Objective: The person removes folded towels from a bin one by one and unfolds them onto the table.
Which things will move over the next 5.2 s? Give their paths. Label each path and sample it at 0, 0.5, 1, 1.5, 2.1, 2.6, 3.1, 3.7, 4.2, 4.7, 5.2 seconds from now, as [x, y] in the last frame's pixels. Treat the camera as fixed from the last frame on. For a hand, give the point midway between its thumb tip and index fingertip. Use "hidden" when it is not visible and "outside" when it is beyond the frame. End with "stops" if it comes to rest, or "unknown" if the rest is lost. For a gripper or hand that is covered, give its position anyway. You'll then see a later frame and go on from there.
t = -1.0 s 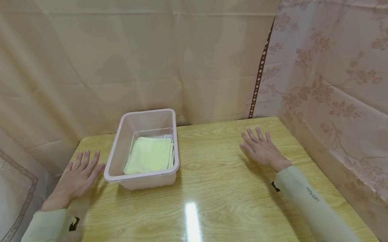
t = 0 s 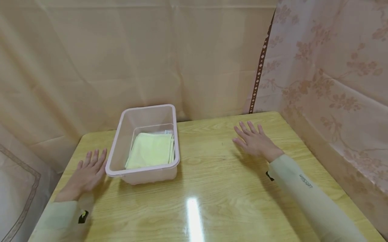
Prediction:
left hand: [107, 156] [105, 151] [106, 127] [125, 102] [150, 108] [151, 121] [148, 125] [154, 132] [155, 141] [157, 139] [159, 139]
right hand: [235, 133] [231, 130] [225, 121] [207, 121] [182, 140] [179, 149] [179, 151] [178, 149] [176, 145] stops

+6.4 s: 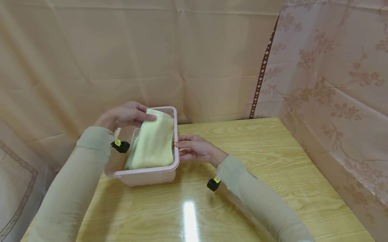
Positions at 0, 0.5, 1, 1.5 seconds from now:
pale yellow towel: [154, 140] [153, 135] [161, 122] [180, 115]
left hand: [156, 120] [155, 113] [165, 94] [180, 87]
right hand: [176, 144] [179, 138] [183, 117] [191, 116]

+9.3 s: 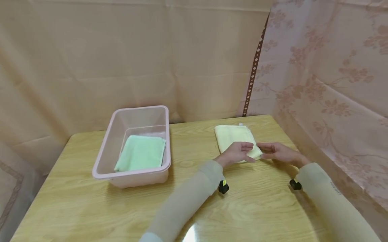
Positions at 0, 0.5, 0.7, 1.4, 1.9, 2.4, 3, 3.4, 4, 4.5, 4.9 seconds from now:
pale yellow towel: [237, 141] [236, 141] [236, 141] [237, 142] [236, 142] [235, 142] [231, 143] [224, 145] [219, 146] stops
left hand: [255, 153] [253, 155] [251, 154] [250, 147] [247, 143] [240, 138] [212, 137] [196, 148] [190, 145] [190, 144] [198, 146]
right hand: [259, 150] [258, 148] [258, 148] [259, 144] [254, 146] [248, 149] stops

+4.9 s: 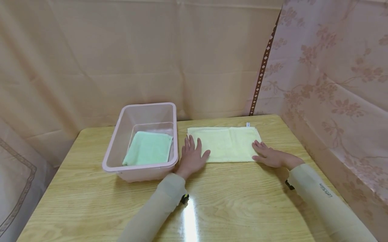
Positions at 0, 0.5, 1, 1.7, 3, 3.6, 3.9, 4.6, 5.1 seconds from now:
left hand: [204, 144] [205, 145] [202, 138] [204, 136] [201, 136] [198, 133] [205, 134] [212, 139] [209, 151]
right hand: [253, 150] [254, 146] [255, 137] [250, 135] [249, 138] [253, 128] [254, 129] [255, 129] [260, 145]

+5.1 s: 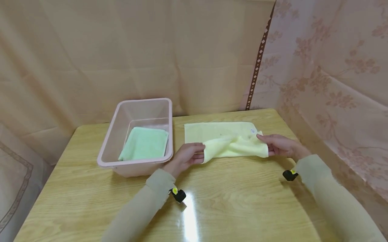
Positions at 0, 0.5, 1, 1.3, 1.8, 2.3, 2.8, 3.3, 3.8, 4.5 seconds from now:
pale yellow towel: [226, 142] [223, 145] [224, 144] [226, 145] [226, 158] [227, 161] stops
left hand: [206, 146] [224, 169] [222, 171] [212, 168] [202, 192] [198, 203] [200, 195] [204, 171] [212, 166] [213, 166]
right hand: [256, 139] [254, 141] [256, 141] [265, 143] [271, 169] [266, 172] [261, 166] [254, 143] [238, 149] [235, 154]

